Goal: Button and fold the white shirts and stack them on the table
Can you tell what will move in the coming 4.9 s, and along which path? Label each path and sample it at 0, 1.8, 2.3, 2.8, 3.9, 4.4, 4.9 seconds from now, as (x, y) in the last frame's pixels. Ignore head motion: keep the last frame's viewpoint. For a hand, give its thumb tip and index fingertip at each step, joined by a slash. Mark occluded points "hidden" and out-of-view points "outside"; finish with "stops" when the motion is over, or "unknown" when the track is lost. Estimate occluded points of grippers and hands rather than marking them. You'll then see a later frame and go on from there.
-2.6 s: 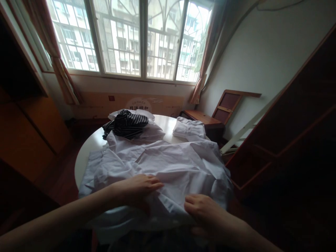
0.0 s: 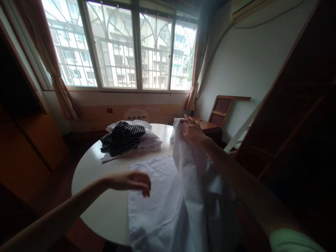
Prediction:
white button-up shirt: (181, 193) (158, 191) (156, 186) (155, 183) (152, 194) (150, 193) (159, 196)
right hand: (184, 132)/(182, 124) (145, 143)/(141, 135) (165, 174)/(167, 171) (186, 132)/(184, 133) (156, 150)/(156, 149) (160, 152)/(159, 150) (159, 152)/(160, 150)

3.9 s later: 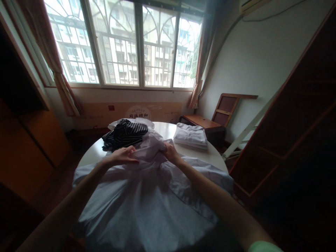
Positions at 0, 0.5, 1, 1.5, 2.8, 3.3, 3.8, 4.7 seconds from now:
white button-up shirt: (155, 196) (153, 196) (162, 199) (161, 195) (163, 199) (161, 198) (162, 198) (163, 196)
left hand: (138, 162)/(136, 155) (119, 173)/(115, 174) (134, 195)/(134, 189) (99, 142)/(96, 140) (150, 150)/(153, 148) (153, 144)/(153, 151) (153, 147)/(150, 150) (156, 151)/(156, 153)
right hand: (159, 150)/(159, 149) (163, 151)/(163, 149) (162, 151)/(163, 149) (164, 151)/(165, 145) (164, 175)/(166, 168) (167, 170)/(170, 170) (167, 170)/(171, 168) (173, 145)/(175, 148)

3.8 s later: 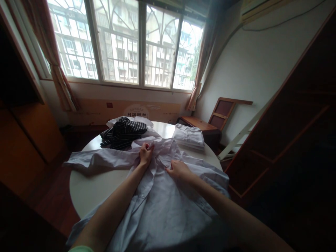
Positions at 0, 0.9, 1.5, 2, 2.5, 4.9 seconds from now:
left hand: (153, 145)/(150, 148) (156, 150)/(156, 152) (160, 151)/(161, 148) (162, 150)/(161, 149) (163, 152)/(163, 152) (150, 146)/(154, 147)
right hand: (166, 168)/(170, 167) (173, 144)/(175, 148) (163, 148)/(163, 149) (164, 149)/(163, 150) (164, 150)/(165, 152) (170, 146)/(170, 147)

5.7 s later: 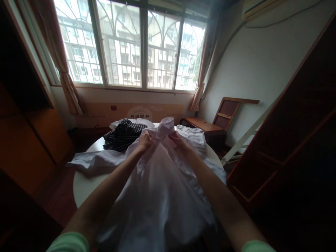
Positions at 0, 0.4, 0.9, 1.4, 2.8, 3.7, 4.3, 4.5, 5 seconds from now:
left hand: (152, 139)/(150, 135) (151, 157)/(151, 157) (153, 151)/(155, 150) (142, 133)/(141, 135) (152, 153)/(153, 153) (155, 152)/(159, 153) (157, 154)/(160, 151) stops

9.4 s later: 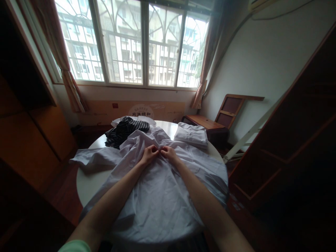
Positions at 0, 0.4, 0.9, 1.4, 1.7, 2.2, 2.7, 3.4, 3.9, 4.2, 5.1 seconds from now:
white button-up shirt: (160, 183) (160, 183) (160, 183) (158, 181) (158, 181) (163, 176) (162, 180) (157, 167) (157, 167) (158, 166) (158, 172)
left hand: (160, 151)/(158, 153) (159, 152)/(157, 153) (157, 146)/(156, 143) (132, 140)/(129, 137) (113, 153)/(110, 153) (87, 134)/(79, 133) (121, 148)/(119, 140) (118, 128)/(116, 126) unknown
right hand: (161, 152)/(160, 152) (161, 151)/(160, 152) (160, 151)/(162, 152) (185, 147)/(186, 144) (199, 153)/(199, 153) (191, 135)/(193, 128) (179, 149)/(182, 138) (174, 133)/(174, 127) (188, 168)/(187, 160) (196, 165)/(195, 166) (161, 153)/(164, 152)

